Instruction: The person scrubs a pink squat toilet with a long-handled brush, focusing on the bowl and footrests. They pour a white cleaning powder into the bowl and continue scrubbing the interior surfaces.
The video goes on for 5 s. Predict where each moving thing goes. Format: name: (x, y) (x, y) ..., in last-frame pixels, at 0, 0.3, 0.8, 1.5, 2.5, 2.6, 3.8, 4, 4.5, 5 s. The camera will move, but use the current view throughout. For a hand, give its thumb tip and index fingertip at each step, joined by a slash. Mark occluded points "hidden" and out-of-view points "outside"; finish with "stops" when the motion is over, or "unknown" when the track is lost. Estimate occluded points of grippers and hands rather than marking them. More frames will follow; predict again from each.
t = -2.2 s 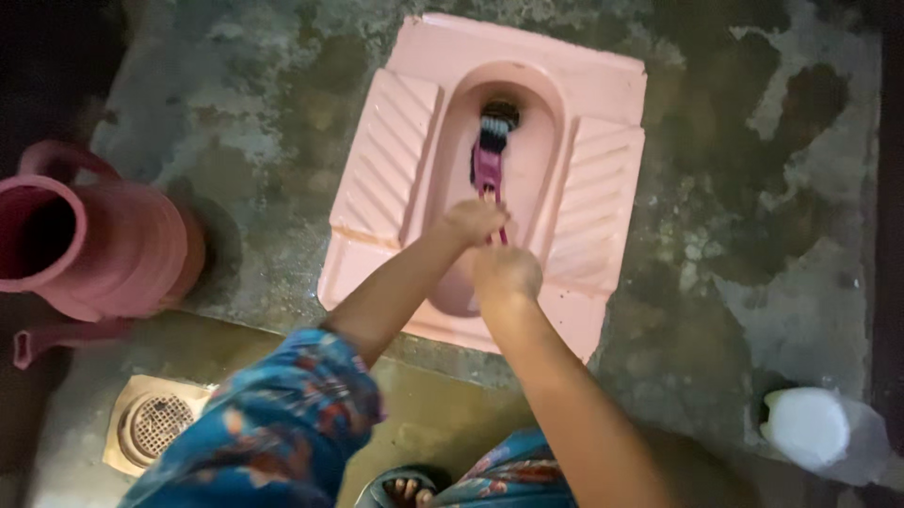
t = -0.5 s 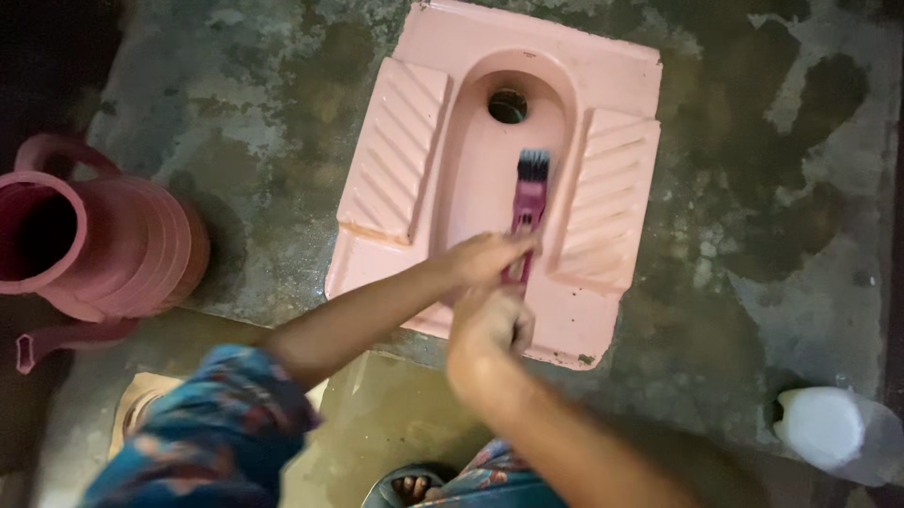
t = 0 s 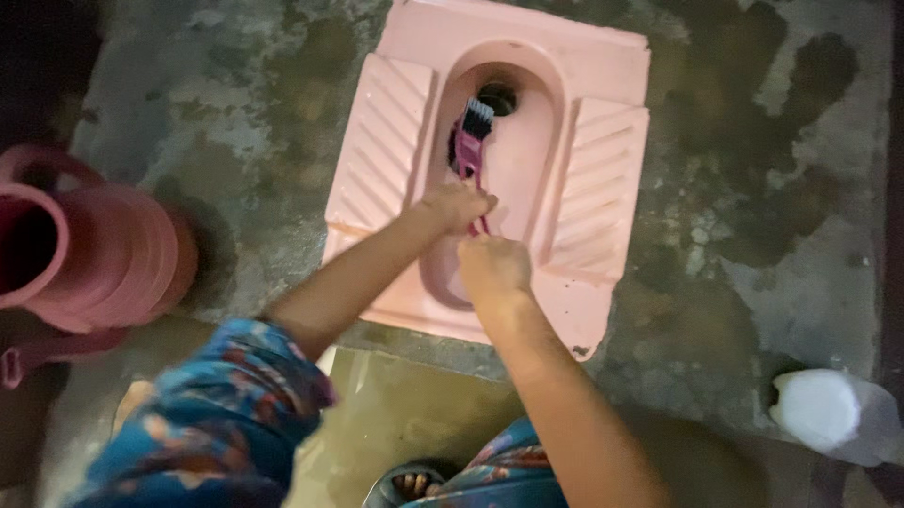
pink long-handled toilet brush: (472, 186) (522, 195) (530, 182) (492, 170) (493, 229) (464, 221) (703, 182) (695, 208) (686, 232) (679, 237)
clear plastic cup of white powder: (833, 415) (833, 415) (833, 415) (833, 415) (833, 415) (833, 415) (833, 415) (833, 415) (833, 415) outside
left hand: (475, 229)/(486, 212) (518, 235)/(530, 214) (533, 203)/(536, 200) (503, 203)/(512, 189) (501, 250)/(499, 250) (485, 251)/(481, 251) (719, 250)/(711, 247) (706, 267)/(693, 264) (748, 287)/(744, 283) (863, 430)/outside
right hand: (482, 259)/(481, 262) (520, 274)/(519, 271) (529, 267)/(525, 261) (511, 242)/(509, 240) (474, 288)/(481, 276) (462, 287)/(469, 273) (746, 360)/(761, 342) (727, 367)/(725, 363) (787, 415)/(819, 423) (900, 480)/outside

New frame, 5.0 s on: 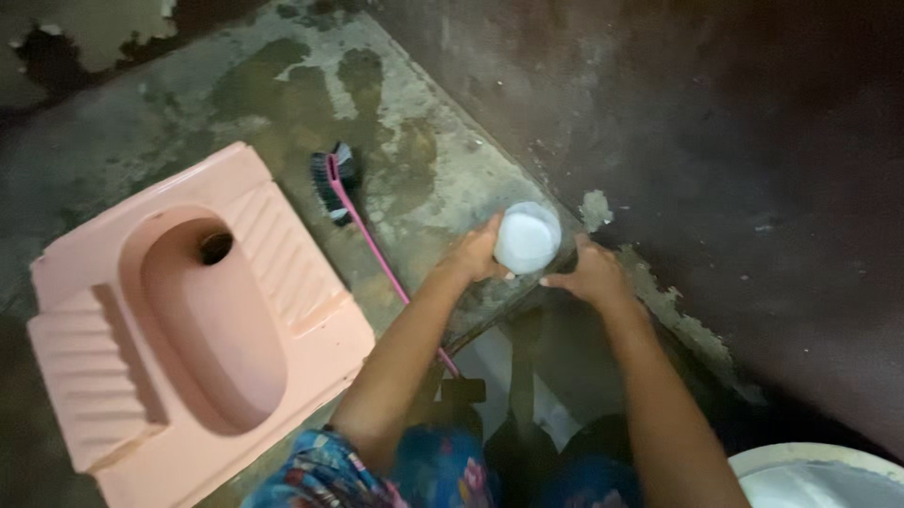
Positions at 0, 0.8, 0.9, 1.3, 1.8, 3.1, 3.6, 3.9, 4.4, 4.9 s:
clear plastic cup of white powder: (527, 238) (531, 221) (518, 214) (366, 202) (209, 295) (61, 437) (179, 390) (197, 418) (259, 383) (280, 349)
left hand: (508, 278)/(498, 213) (512, 261)/(502, 192) (502, 256)/(490, 184) (365, 257)/(321, 181) (212, 349)/(151, 299) (55, 472)/(41, 462) (169, 428)/(152, 423) (202, 450)/(181, 445) (265, 419)/(226, 413) (288, 384)/(261, 375)
right hand: (544, 286)/(580, 236) (519, 261)/(559, 201) (506, 254)/(544, 190) (356, 258)/(375, 177) (207, 344)/(202, 261) (28, 472)/(12, 422) (151, 421)/(142, 357) (189, 444)/(168, 388) (253, 410)/(230, 359) (261, 382)/(252, 339)

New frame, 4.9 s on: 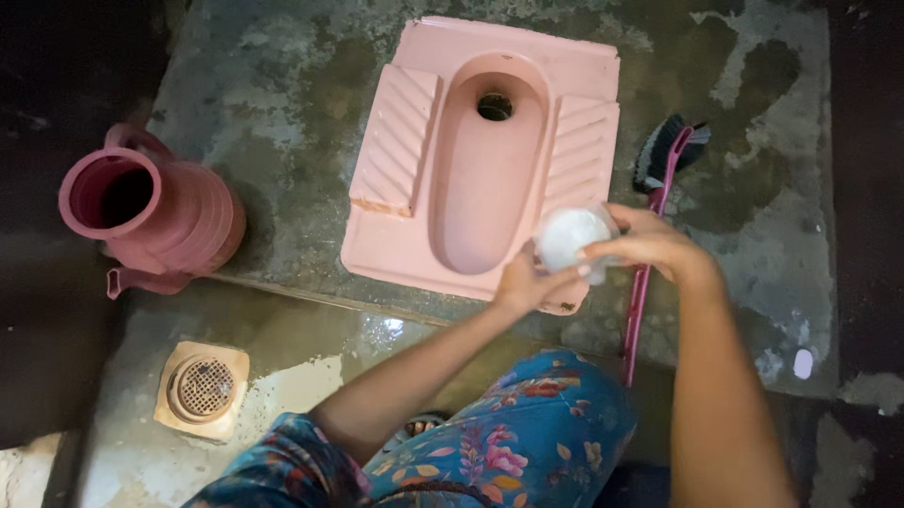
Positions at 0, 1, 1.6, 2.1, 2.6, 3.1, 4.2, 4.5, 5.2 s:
pink long-handled toilet brush: (647, 251) (647, 251) (647, 251) (673, 235) (683, 196) (529, 169) (503, 195) (515, 196) (535, 190)
clear plastic cup of white powder: (576, 240) (824, 305) (807, 337) (796, 321) stops
left hand: (582, 274)/(547, 245) (765, 337)/(790, 254) (737, 334)/(773, 277) (691, 255)/(680, 218) (711, 225)/(691, 228) (541, 175)/(548, 191) (512, 203)/(504, 185) (522, 209)/(502, 186) (536, 188)/(532, 176)
right hand: (585, 257)/(585, 217) (780, 337)/(845, 316) (792, 353)/(857, 343) (668, 295)/(687, 285) (689, 273)/(702, 249) (544, 213)/(542, 197) (493, 221)/(503, 221) (508, 224)/(518, 220) (528, 222)/(533, 205)

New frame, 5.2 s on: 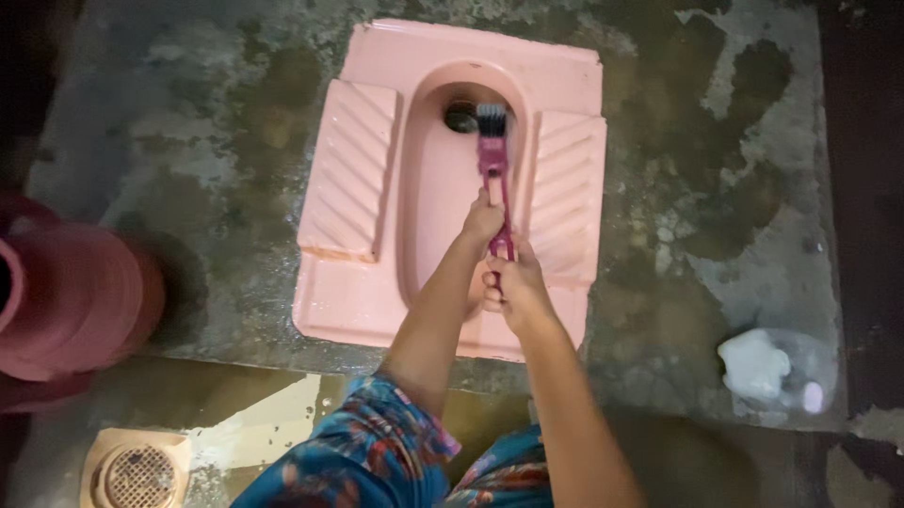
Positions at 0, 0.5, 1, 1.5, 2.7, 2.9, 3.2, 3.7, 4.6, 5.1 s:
pink long-handled toilet brush: (497, 200) (469, 196) (457, 205) (446, 224) (462, 273) (420, 272) (419, 304) (444, 320) (509, 325) (454, 251)
left hand: (498, 202)/(493, 187) (481, 205)/(470, 187) (463, 221)/(454, 199) (455, 232)/(449, 203) (447, 271)/(457, 255) (439, 267)/(438, 270) (443, 288)/(437, 296) (452, 303)/(443, 294) (507, 312)/(461, 297) (464, 258)/(457, 254)
right hand: (491, 261)/(495, 239) (485, 251)/(481, 241) (466, 279)/(464, 250) (444, 298)/(446, 272) (410, 341)/(418, 325) (394, 359)/(401, 341) (378, 375)/(383, 374) (423, 413)/(433, 401) (588, 387)/(566, 366) (496, 334)/(494, 327)

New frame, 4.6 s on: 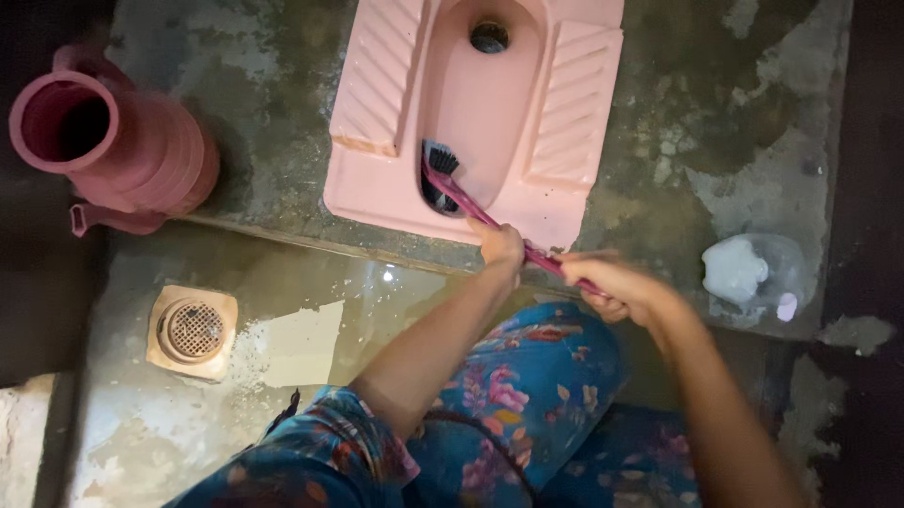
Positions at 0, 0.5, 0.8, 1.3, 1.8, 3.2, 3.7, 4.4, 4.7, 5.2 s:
pink long-handled toilet brush: (506, 236) (458, 166) (462, 230) (472, 151) (430, 230) (491, 136) (499, 110) (480, 114) (462, 115) (487, 119)
left hand: (505, 227)/(464, 214) (469, 178)/(463, 175) (477, 228)/(472, 225) (476, 145)/(478, 130) (431, 233)/(448, 222) (496, 150)/(483, 117) (492, 111)/(495, 99) (486, 124)/(477, 105) (473, 131)/(468, 107) (491, 128)/(499, 113)
right hand: (568, 276)/(552, 263) (491, 234)/(490, 231) (522, 285)/(519, 285) (448, 187)/(444, 202) (355, 272)/(348, 281) (498, 184)/(498, 171) (487, 157)/(487, 144) (488, 164)/(487, 157) (479, 167)/(472, 165) (458, 172)/(454, 173)

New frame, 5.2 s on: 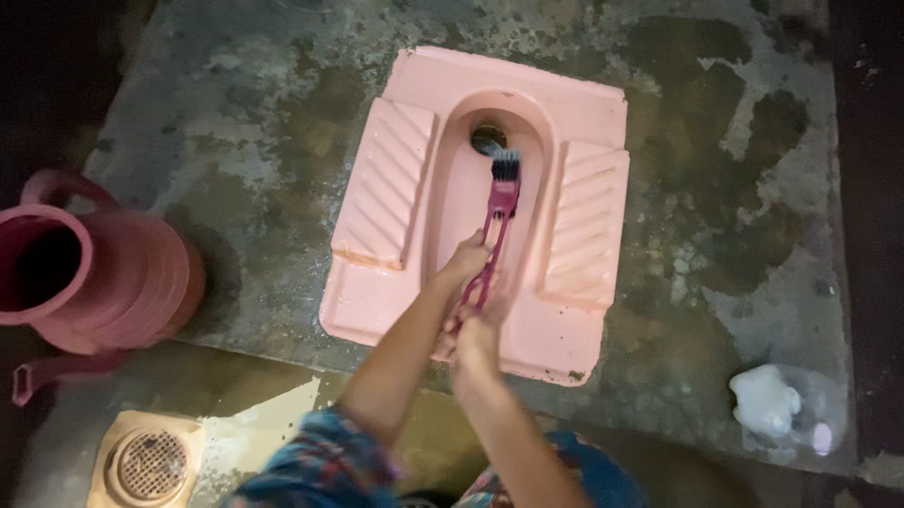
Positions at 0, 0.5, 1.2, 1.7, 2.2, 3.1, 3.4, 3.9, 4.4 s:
pink long-handled toilet brush: (490, 247) (454, 296) (437, 327) (495, 231) (479, 310) (470, 290) (498, 227) (471, 292) (481, 270)
left hand: (491, 250)/(499, 234) (454, 293)/(465, 277) (443, 319)/(456, 314) (518, 225)/(511, 232) (498, 321)/(491, 290) (490, 285)/(490, 279) (521, 223)/(516, 216) (491, 290)/(490, 283) (501, 268)/(487, 276)
right hand: (462, 305)/(457, 305) (414, 333)/(388, 355) (398, 380)/(369, 416) (484, 250)/(468, 286) (459, 377)/(441, 417) (441, 326)/(427, 357) (485, 262)/(474, 289) (437, 339)/(420, 372) (450, 316)/(432, 346)

